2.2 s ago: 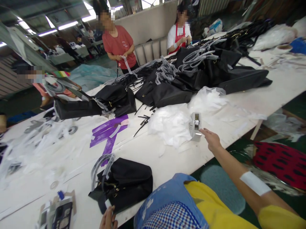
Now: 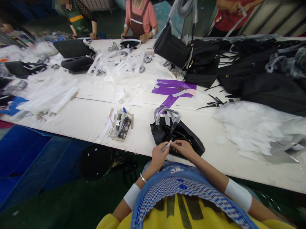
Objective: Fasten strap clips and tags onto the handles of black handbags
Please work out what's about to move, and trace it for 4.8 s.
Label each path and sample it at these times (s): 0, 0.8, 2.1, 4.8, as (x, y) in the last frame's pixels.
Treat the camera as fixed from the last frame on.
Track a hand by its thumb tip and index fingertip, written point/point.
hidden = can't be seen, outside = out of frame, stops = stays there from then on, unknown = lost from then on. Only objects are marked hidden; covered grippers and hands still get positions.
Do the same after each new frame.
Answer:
black handbag with wrapped handles: (179, 135) (180, 138) (177, 139) outside
left hand: (169, 147)/(170, 142) (170, 148)/(170, 148) (161, 139)/(158, 137) (141, 22)/(143, 24)
right hand: (171, 143)/(172, 148) (167, 144)/(165, 143) (190, 142)/(196, 134) unknown

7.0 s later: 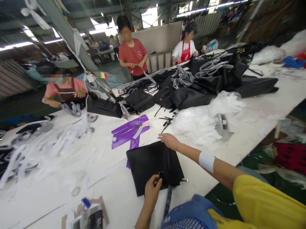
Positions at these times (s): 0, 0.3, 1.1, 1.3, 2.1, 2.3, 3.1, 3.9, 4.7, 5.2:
black handbag with gold clasp: (154, 165) (160, 159) (166, 158) (169, 158) (169, 160) (173, 162) (168, 178) (166, 186) (165, 179) (165, 179)
white foam wrapping strip: hidden hidden hidden hidden (205, 151) (192, 169) (190, 225) (187, 224) outside outside
left hand: (162, 179)/(162, 177) (162, 187)/(164, 183) (170, 198)/(165, 192) (178, 195)/(173, 189) (180, 192)/(167, 188) (182, 189)/(177, 184) (183, 218)/(187, 217) outside (186, 225)/(185, 219) (184, 223)/(181, 216)
right hand: (161, 142)/(158, 141) (165, 164)/(170, 177) (168, 196)/(170, 195) (176, 190)/(175, 193) (211, 155)/(212, 155) (195, 175)/(193, 176) (181, 209)/(184, 213) (173, 206)/(175, 205) (173, 207)/(175, 207) (172, 207)/(176, 210)

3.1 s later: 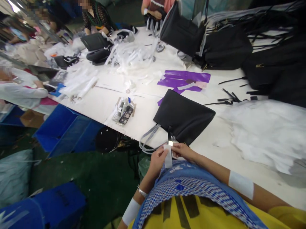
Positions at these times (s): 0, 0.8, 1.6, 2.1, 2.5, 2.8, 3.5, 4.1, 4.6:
black handbag with gold clasp: (184, 117) (182, 117) (183, 116) (183, 116) (183, 116) (183, 116) (183, 116) (179, 115) (175, 115)
white foam wrapping strip: (168, 156) (167, 154) (163, 160) (163, 161) (162, 159) (163, 159) (162, 158) (155, 152) (152, 149)
left hand: (168, 150)/(170, 153) (164, 156)/(165, 157) (166, 153)/(168, 153) (166, 152)/(167, 150) (165, 150)/(166, 147) (165, 150)/(167, 148) (163, 148)/(165, 147) (157, 145)/(160, 145) (154, 140)/(157, 139)
right hand: (170, 147)/(170, 151) (167, 140)/(168, 142) (167, 141)/(167, 144) (166, 141)/(167, 145) (164, 141)/(166, 145) (165, 142)/(167, 144) (164, 139)/(164, 142) (159, 137)/(160, 139) (155, 136)/(157, 139)

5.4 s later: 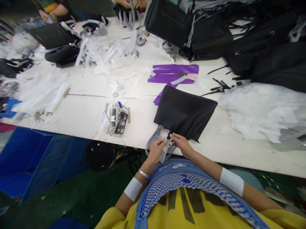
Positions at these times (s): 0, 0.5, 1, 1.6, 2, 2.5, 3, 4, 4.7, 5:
black handbag with gold clasp: (185, 113) (178, 114) (182, 113) (184, 113) (182, 113) (182, 115) (182, 114) (180, 128) (174, 128) (174, 128)
white foam wrapping strip: (164, 151) (168, 136) (174, 134) (178, 133) (168, 121) (163, 125) (163, 125) hidden hidden hidden
left hand: (168, 140)/(169, 140) (172, 132)/(172, 131) (179, 123)/(177, 126) (172, 129)/(176, 134) (167, 121)/(166, 123) (156, 125)/(155, 123) (152, 139)/(153, 133) (153, 95)/(150, 90) (157, 128)/(157, 123) (161, 129)/(163, 126)

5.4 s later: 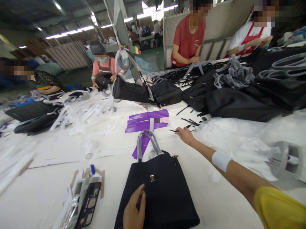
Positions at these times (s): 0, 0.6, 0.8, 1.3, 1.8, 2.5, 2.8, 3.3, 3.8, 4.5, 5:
thin black strap tag: (176, 131) (167, 157) (171, 153) (166, 150) (162, 150) (150, 149) (154, 149) (155, 147) (153, 146) (153, 146) (154, 149)
left hand: (145, 193)/(144, 183) (179, 163)/(179, 161) (164, 153)/(165, 152) (161, 149)/(162, 146) (153, 153)/(155, 152) (146, 148)/(148, 148) (150, 148)/(150, 148) (150, 148)/(151, 149) (147, 146)/(150, 145) (148, 146)/(151, 145) (151, 149)/(152, 147)
right hand: (177, 133)/(175, 133) (179, 175)/(172, 161) (182, 166)/(176, 159) (170, 154)/(167, 155) (163, 151)/(160, 151) (148, 149)/(148, 149) (152, 147)/(152, 148) (151, 147)/(151, 146) (154, 147)/(153, 146) (154, 147)/(151, 146) (154, 148)/(153, 150)

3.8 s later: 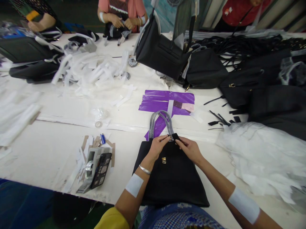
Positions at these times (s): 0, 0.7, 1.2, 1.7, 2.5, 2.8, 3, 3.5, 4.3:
left hand: (170, 138)/(172, 137) (170, 138)/(172, 136) (172, 141)/(172, 138) (171, 142)/(172, 140) (171, 137)/(170, 137) (172, 139)/(171, 139) (172, 139)/(171, 139) (172, 148)/(174, 146) (174, 144)/(174, 142)

